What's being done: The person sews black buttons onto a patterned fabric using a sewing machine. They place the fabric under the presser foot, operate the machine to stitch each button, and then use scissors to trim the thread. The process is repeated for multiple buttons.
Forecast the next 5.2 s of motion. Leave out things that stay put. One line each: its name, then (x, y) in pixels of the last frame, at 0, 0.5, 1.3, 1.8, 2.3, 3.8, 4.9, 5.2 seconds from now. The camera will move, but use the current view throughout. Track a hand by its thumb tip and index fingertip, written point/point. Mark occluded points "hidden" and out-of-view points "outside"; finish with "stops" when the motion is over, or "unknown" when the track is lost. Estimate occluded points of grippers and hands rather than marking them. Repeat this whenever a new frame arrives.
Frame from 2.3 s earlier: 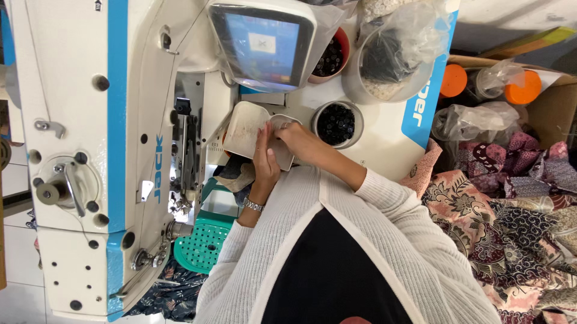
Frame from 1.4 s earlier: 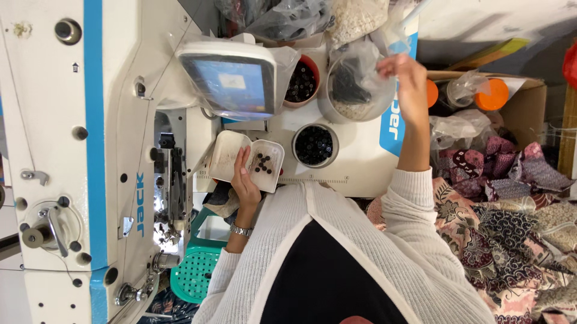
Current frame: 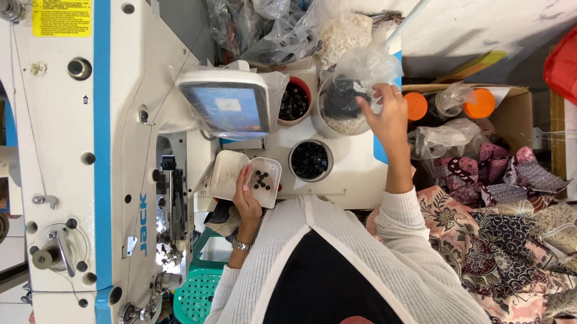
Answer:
white two-compartment plastic tray: (245, 178) (244, 177) (235, 181) (246, 177) (246, 177) (253, 178) (260, 175) (260, 175)
clear plastic bag of black buttons: (358, 83) (356, 85) (323, 71) (342, 79) (333, 78) (351, 95) stops
left hand: (244, 184)/(243, 166) (244, 183)/(244, 165) (226, 189)/(226, 174) (211, 194)/(216, 179) (210, 195)/(214, 181) (220, 189)/(223, 174) (262, 219)/(259, 217) (260, 236)/(257, 237)
right hand: (361, 99)/(373, 90) (365, 97)/(369, 92) (329, 90)/(326, 89) (348, 84)/(343, 81) (340, 83)/(337, 79) (246, 186)/(238, 183) (311, 164)/(305, 160) (299, 171)/(297, 164)

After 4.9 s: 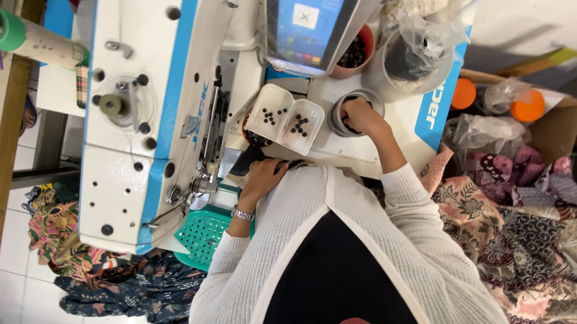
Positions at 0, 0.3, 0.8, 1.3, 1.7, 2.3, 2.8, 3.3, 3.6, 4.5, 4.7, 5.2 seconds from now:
left hand: (287, 166)/(282, 164) (280, 183)/(275, 184) (262, 206)/(257, 211) (248, 216)/(245, 221) (239, 220)/(238, 229) (198, 216)/(190, 218) (191, 218)/(191, 214) (208, 202)/(211, 195) (212, 201)/(214, 193) (203, 163)/(201, 155) (211, 159)/(204, 150) (196, 172)/(190, 169)
right hand: (347, 122)/(341, 116) (344, 122)/(343, 114) (292, 142)/(283, 132) (273, 169)/(269, 160) (286, 137)/(282, 127) (285, 160)/(285, 156) (257, 209)/(258, 206) (241, 216)/(241, 214) (268, 156)/(269, 154) (255, 180)/(253, 179) (223, 187)/(222, 185) (216, 184)/(220, 180)

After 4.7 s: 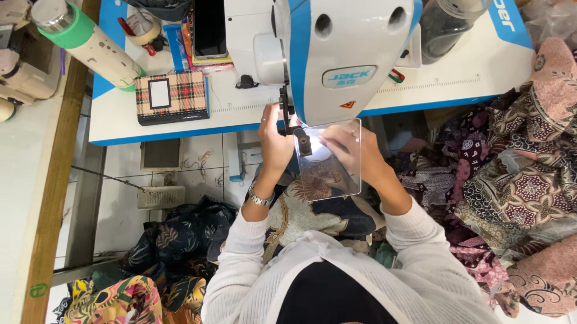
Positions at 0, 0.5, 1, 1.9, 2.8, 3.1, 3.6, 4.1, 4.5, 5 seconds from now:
navy and beige patterned fabric: (311, 212) (311, 212) (311, 212) (311, 212) (311, 212) (277, 214) (233, 236) (307, 227) (301, 194) (293, 134)
left hand: (294, 116)/(284, 102) (284, 133)/(278, 127) (299, 150)/(295, 146) (309, 141)/(296, 132) (269, 193)/(259, 179) (263, 220)/(254, 206) (246, 228)/(241, 227) (228, 192)/(229, 190) (311, 177)/(306, 171) (302, 160)/(277, 135)
right hand: (326, 142)/(326, 135) (322, 131)/(331, 113) (327, 129)/(328, 118) (320, 138)/(320, 126) (312, 138)/(317, 124) (328, 135)/(331, 125) (270, 226)/(264, 204) (389, 210)/(381, 182) (326, 191)/(320, 172) (313, 142)/(316, 126)

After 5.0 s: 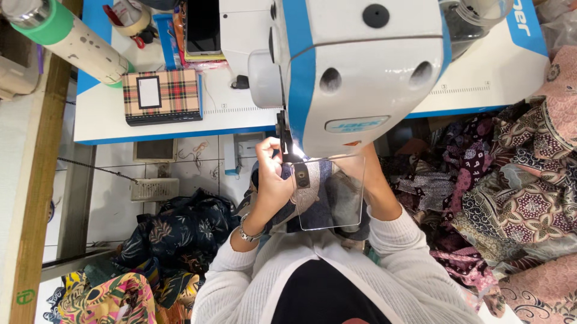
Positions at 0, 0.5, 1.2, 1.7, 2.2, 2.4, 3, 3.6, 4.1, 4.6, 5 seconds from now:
navy and beige patterned fabric: (316, 193) (323, 191) (333, 206) (348, 316) (333, 305) (336, 295) (327, 296) (270, 295) (282, 271) (275, 290) (278, 278)
red and green thread snips: (410, 86) (410, 86) (410, 86) (410, 86) (410, 86) (410, 86) (410, 86) hidden hidden (331, 230) (348, 219)
left hand: (307, 168)/(282, 140) (307, 147)/(282, 118) (288, 138)/(278, 116) (272, 140)/(264, 122) (272, 133)/(266, 119) (284, 135)/(274, 116) (293, 156)/(296, 140) (295, 202)/(293, 200) (304, 220)/(303, 210) (308, 222)/(305, 210) (314, 219)/(314, 207)
right hand: (319, 148)/(323, 131) (342, 136)/(348, 110) (341, 122)/(346, 102) (356, 75)/(376, 43) (364, 74)/(370, 54) (385, 69)/(387, 54) (321, 162)/(319, 153) (384, 80)/(385, 69) (366, 183)/(362, 174) (321, 217)/(310, 208) (329, 207)/(330, 209)

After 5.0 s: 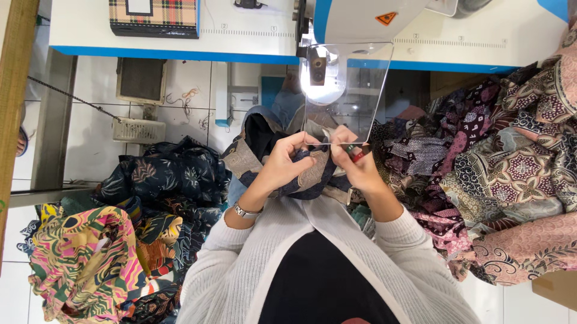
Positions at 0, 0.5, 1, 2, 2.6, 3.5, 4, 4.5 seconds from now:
navy and beige patterned fabric: (296, 160) (295, 160) (294, 160) (297, 164) (300, 157) (327, 130) (324, 126) (322, 126)
red and green thread snips: (355, 152) (342, 155) (336, 151) (432, 32) stops
left hand: (315, 162)/(316, 149) (309, 151)/(307, 148) (310, 153)/(309, 149) (255, 137)/(261, 129) (278, 127)/(285, 129) (304, 71)/(301, 47) (295, 57)/(301, 34) (292, 56)/(297, 34)
right hand: (332, 148)/(333, 152) (332, 159)/(343, 142) (327, 156)/(341, 144) (353, 69)/(365, 45) (327, 87)/(329, 63) (365, 66)/(366, 49) (362, 49)/(357, 40) (364, 46)/(354, 42)

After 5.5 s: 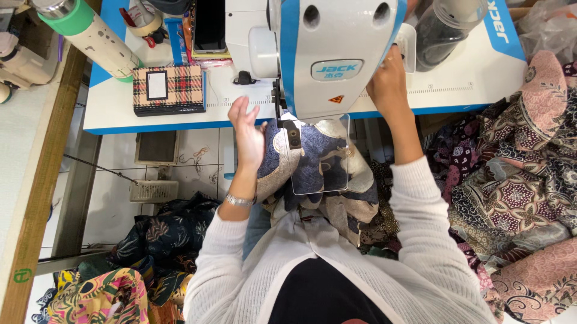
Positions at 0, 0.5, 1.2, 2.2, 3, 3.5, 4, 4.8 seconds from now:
navy and beige patterned fabric: (316, 167) (310, 166) (317, 194) (354, 196) stops
red and green thread snips: (390, 89) (390, 89) (390, 89) (390, 89) (390, 89) (390, 89) (382, 75) (336, 79)
clear plastic eye guard: (318, 155) (318, 155) (318, 155) (318, 155) (318, 155) (319, 150) (311, 144) (311, 144)
left hand: (248, 113)/(239, 97) (274, 174)/(282, 179) (274, 221)/(263, 234) (263, 179)/(261, 166) (277, 175)/(277, 170) (315, 148)/(328, 145) (338, 162)/(343, 157) (332, 154)/(334, 152)
right hand: (363, 70)/(363, 57) (361, 103)/(360, 98) (393, 48)/(409, 24) (379, 61)/(390, 40) (328, 124)/(329, 108) (339, 152)/(332, 150) (390, 83)/(389, 75) (345, 88)/(344, 70)

